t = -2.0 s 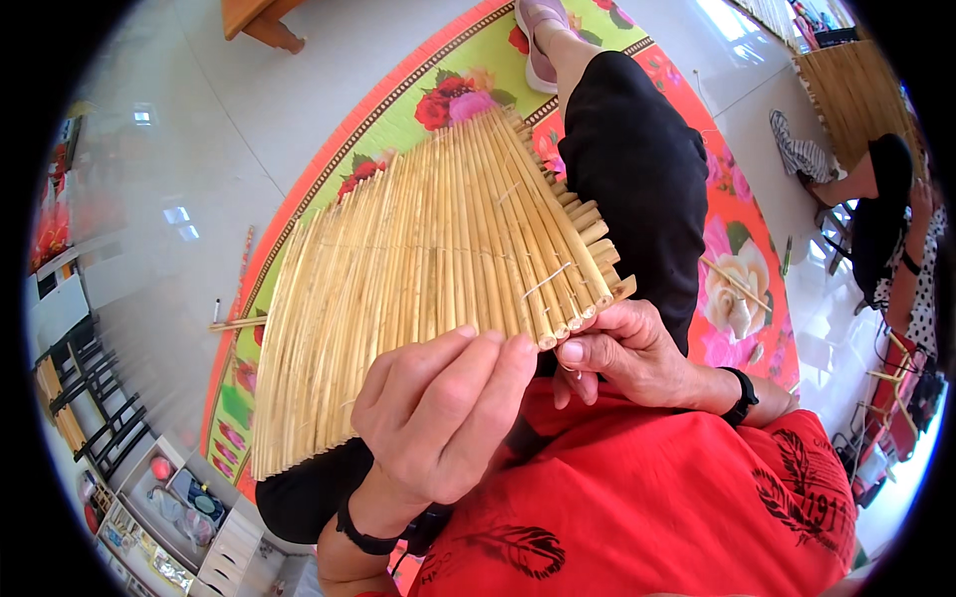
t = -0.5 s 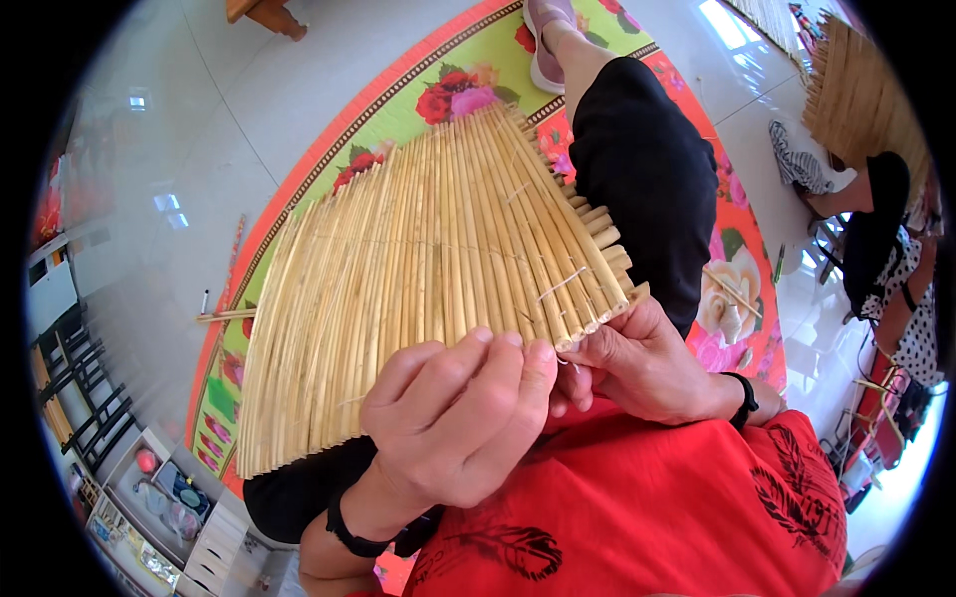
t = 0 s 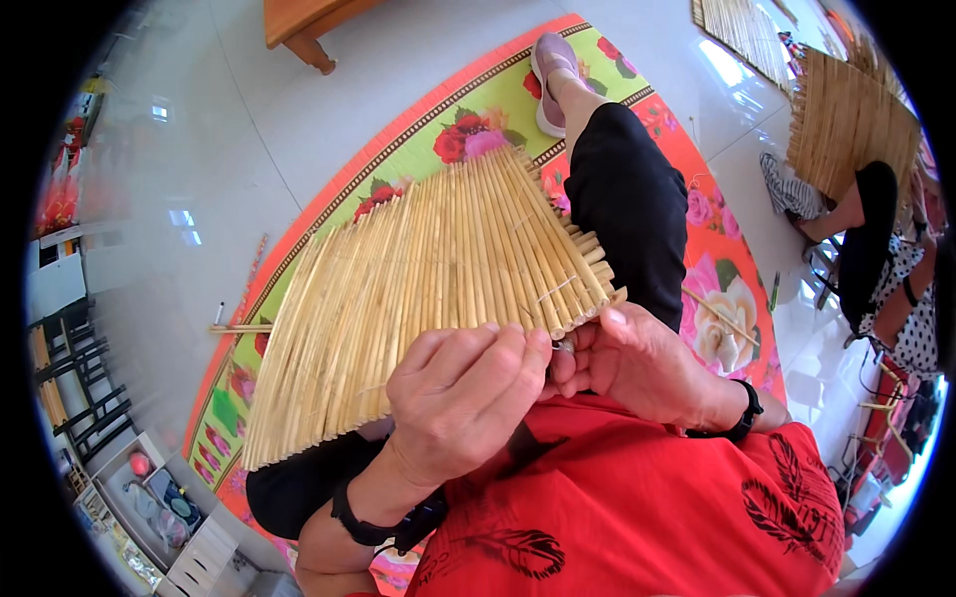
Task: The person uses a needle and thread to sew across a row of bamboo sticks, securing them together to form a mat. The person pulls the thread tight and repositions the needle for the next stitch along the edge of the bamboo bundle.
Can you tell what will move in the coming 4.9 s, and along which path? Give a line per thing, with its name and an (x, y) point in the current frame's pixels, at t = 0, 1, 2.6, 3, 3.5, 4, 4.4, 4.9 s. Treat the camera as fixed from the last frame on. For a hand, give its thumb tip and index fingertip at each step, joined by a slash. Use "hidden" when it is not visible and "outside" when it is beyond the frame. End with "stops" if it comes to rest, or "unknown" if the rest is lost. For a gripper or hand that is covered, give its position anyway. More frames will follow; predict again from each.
bamboo stick mat: (426, 291) (368, 364) (379, 373) (384, 374) (390, 373) (388, 373) (378, 364) (356, 366)
needle with white thread: (562, 346) (467, 448) (411, 345) (448, 412) (476, 436) (471, 449) (467, 459) (434, 493)
left hand: (522, 365)/(533, 340) (472, 461)/(483, 466) (457, 471)/(473, 463) (448, 473)/(458, 458) (446, 472)/(458, 456) (443, 471)/(451, 458) (443, 483)/(455, 465) (338, 496)/(335, 496)
right hand: (591, 310)/(566, 344) (490, 440)/(482, 428) (439, 329)/(445, 340) (466, 383)/(458, 374) (515, 425)/(503, 428) unknown

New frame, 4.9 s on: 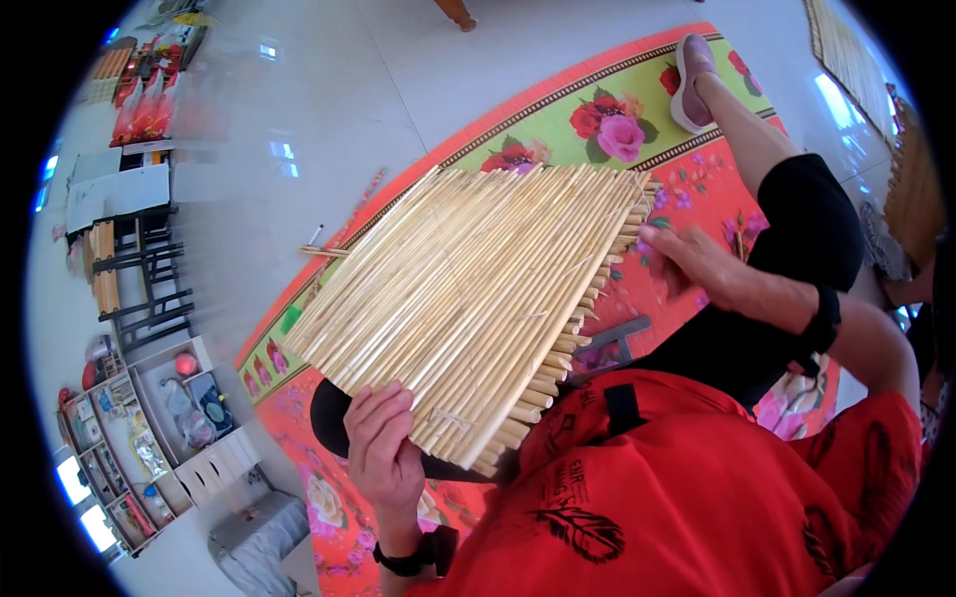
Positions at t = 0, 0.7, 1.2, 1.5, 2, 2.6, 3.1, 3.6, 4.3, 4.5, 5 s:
bamboo stick mat: (478, 291) (492, 216) (516, 105) (512, 101) (494, 97) (502, 172) (481, 239) (513, 297) (548, 263) (566, 282) (577, 305)
needle with white thread: (451, 418) (451, 418) (451, 418) (451, 418) (451, 418) (451, 418) (451, 418) (451, 418) (697, 248) (702, 279) (704, 296)
left hand: (415, 418)/(416, 415) (425, 425)/(403, 403) (327, 261)/(372, 218) (363, 246)/(395, 218) (369, 254)/(388, 227) (366, 285)/(389, 259) (458, 404)/(460, 399) (484, 314)/(478, 255) (569, 298)/(592, 243) (579, 309)/(605, 261) (580, 321)/(607, 288)
right hand: (640, 232)/(646, 271) (611, 259)/(597, 253) (653, 232)/(627, 207) (646, 240)/(623, 205) (646, 240)/(621, 203) (649, 221)/(624, 205) (647, 218)/(619, 217) (692, 274)/(640, 321) (697, 256)/(692, 249) (702, 286)/(701, 282) (702, 301)/(689, 305)

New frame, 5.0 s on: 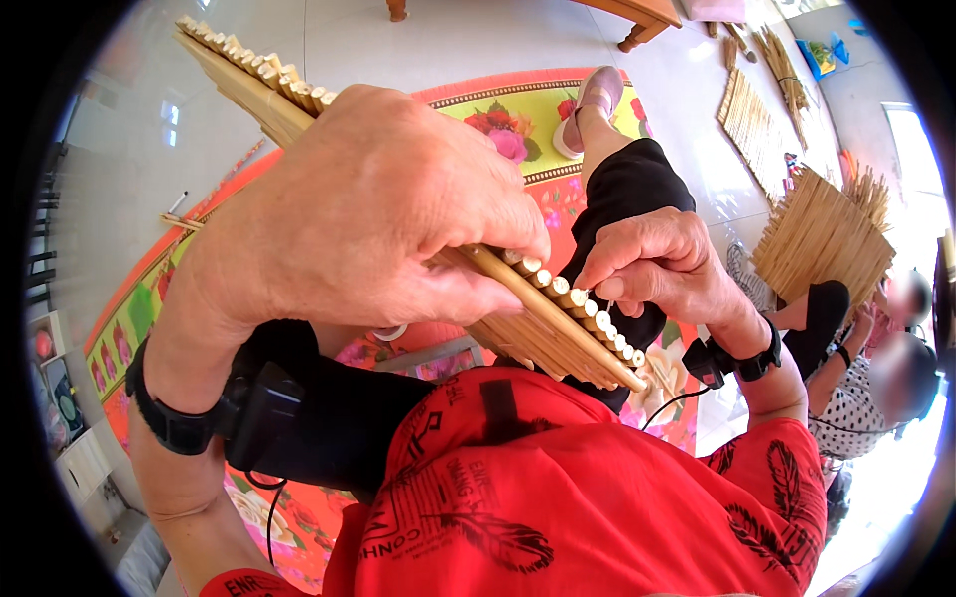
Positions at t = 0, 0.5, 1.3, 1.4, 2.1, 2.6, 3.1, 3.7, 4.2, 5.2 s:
bamboo stick mat: (478, 269) (485, 305) (492, 327) (490, 329) (496, 337) (487, 347) (488, 358) (488, 346) (475, 315) (453, 170)
needle with white thread: (587, 293) (574, 319) (560, 332) (558, 334) (557, 328) (556, 315) (550, 316) hidden hidden (500, 238)
left hand: (476, 290)/(519, 249) (470, 322)/(491, 275) (471, 330)/(497, 300) (474, 333)/(496, 304) (476, 329)/(491, 296) (477, 324)/(499, 285) (474, 335)/(496, 292) (487, 328)/(510, 287) (469, 297)/(486, 251) (471, 218)/(508, 180)
right hand: (601, 285)/(587, 288) (584, 317)/(572, 311) (580, 345)/(567, 333) (574, 348)/(562, 332) (570, 333)/(552, 331) (568, 332)/(554, 323) (559, 344)/(547, 333) (540, 370)/(551, 266) (538, 346)/(533, 211) (547, 221)/(537, 233)

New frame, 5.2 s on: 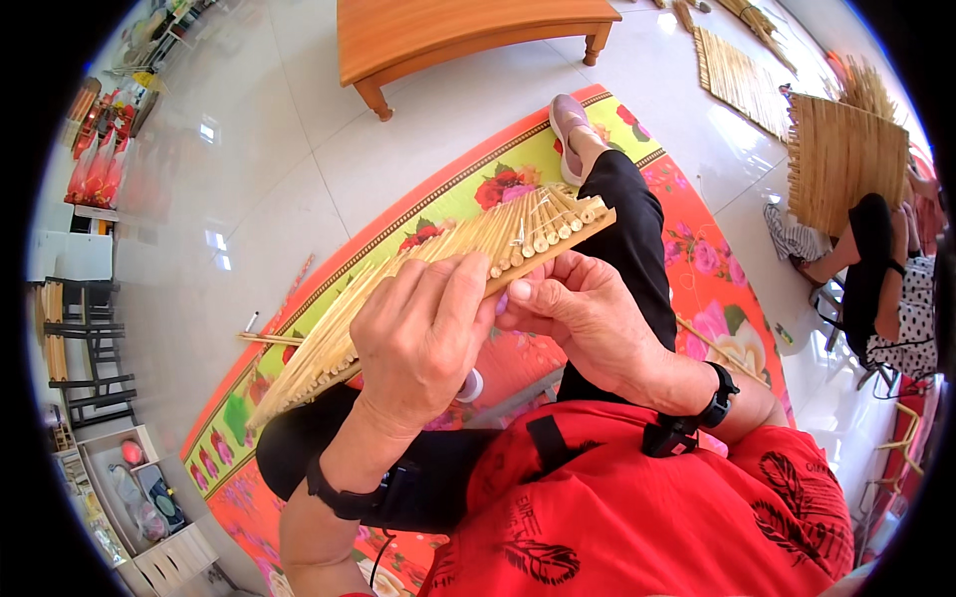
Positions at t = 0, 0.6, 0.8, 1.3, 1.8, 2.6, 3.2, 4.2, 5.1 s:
bamboo stick mat: (441, 261) (446, 258) (402, 184) (398, 246) (381, 318) (380, 318) (411, 375) (414, 180) (429, 106)
needle with white thread: (505, 296) (512, 293) (420, 182) (416, 304) (437, 346) (448, 345) (526, 470) (547, 380) hidden
left hand: (470, 290)/(477, 257) (476, 274)/(468, 252) (374, 186)/(345, 174) (384, 277)/(354, 258) (412, 373)/(428, 324) (465, 391)/(473, 358) (373, 434)/(391, 403) (389, 315)/(395, 266) (457, 199)/(462, 189)
right hand: (522, 275)/(521, 286) (519, 310)/(520, 323) (507, 409)/(507, 416) (542, 234)/(558, 227) (499, 290)/(510, 275) (505, 303)/(517, 291) (532, 464)/(531, 455) (583, 390)/(584, 377) (546, 353)/(548, 341)

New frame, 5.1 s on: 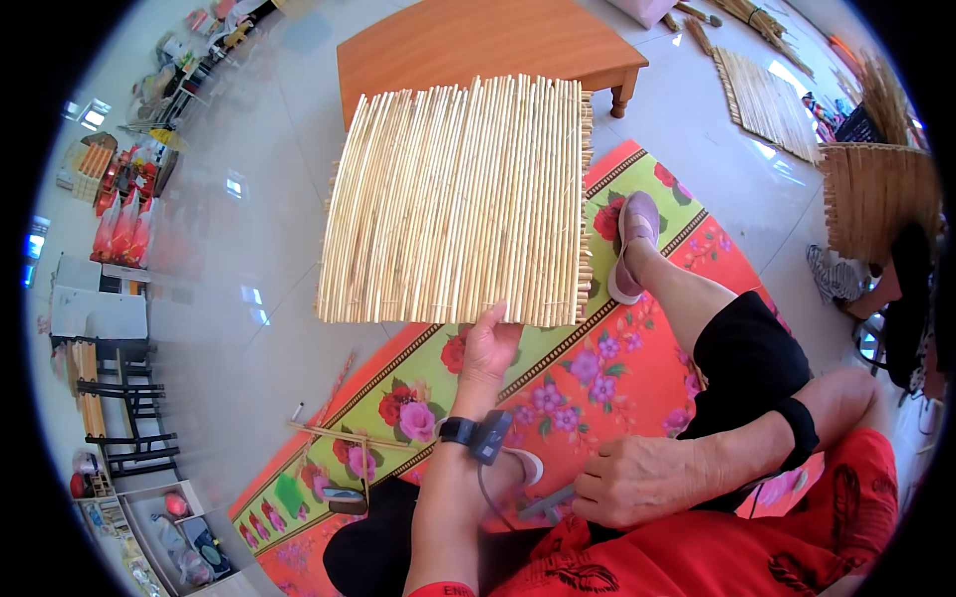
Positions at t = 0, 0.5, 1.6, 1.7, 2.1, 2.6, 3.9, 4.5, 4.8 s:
bamboo stick mat: (456, 201) (454, 201) (420, 304) (419, 297) (484, 375) (534, 390) (539, 392) (533, 417) (543, 526)
needle with white thread: hidden hidden (615, 527) (623, 526) (678, 465) (658, 398) (501, 551) outside outside
left hand: (498, 306)/(502, 292) (491, 301)/(493, 288) (493, 485)/(487, 438) (493, 491)/(486, 442) (568, 501)/(570, 461) (628, 540)/(633, 498) (481, 584)/(493, 575) outside outside
right hand: (596, 506)/(599, 495) (600, 499)/(600, 487) (626, 533)/(631, 524) (633, 528)/(639, 521) (683, 478)/(683, 476) (668, 391)/(674, 390) (669, 402)/(677, 402) (660, 366)/(664, 360) outside

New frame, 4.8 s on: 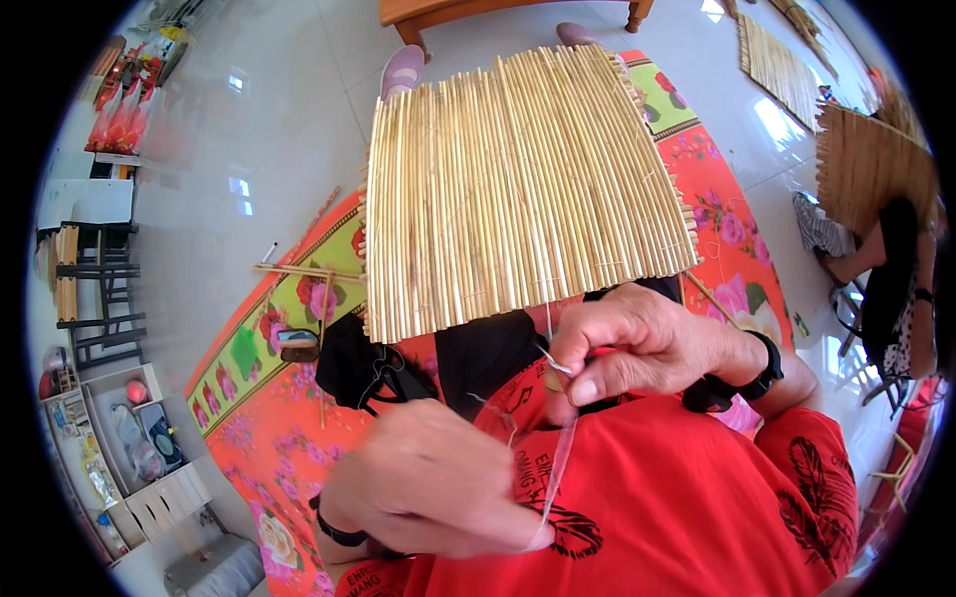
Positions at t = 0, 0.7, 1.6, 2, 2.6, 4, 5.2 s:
needle with white thread: (560, 373) (514, 273) (529, 303) (522, 303) (518, 294) (536, 322) (521, 313)
left hand: (505, 534)/(525, 528) (396, 342)/(395, 337) (516, 324)/(515, 322) (487, 311)/(488, 309) (512, 303)/(511, 299) (386, 391)/(384, 392) (510, 318)/(512, 312)
right hand: (579, 364)/(582, 360) (656, 195)/(662, 196) (556, 293)/(563, 297) (554, 297)/(563, 302) (528, 316)/(541, 306) (545, 314)/(566, 310) (535, 337)/(540, 328)

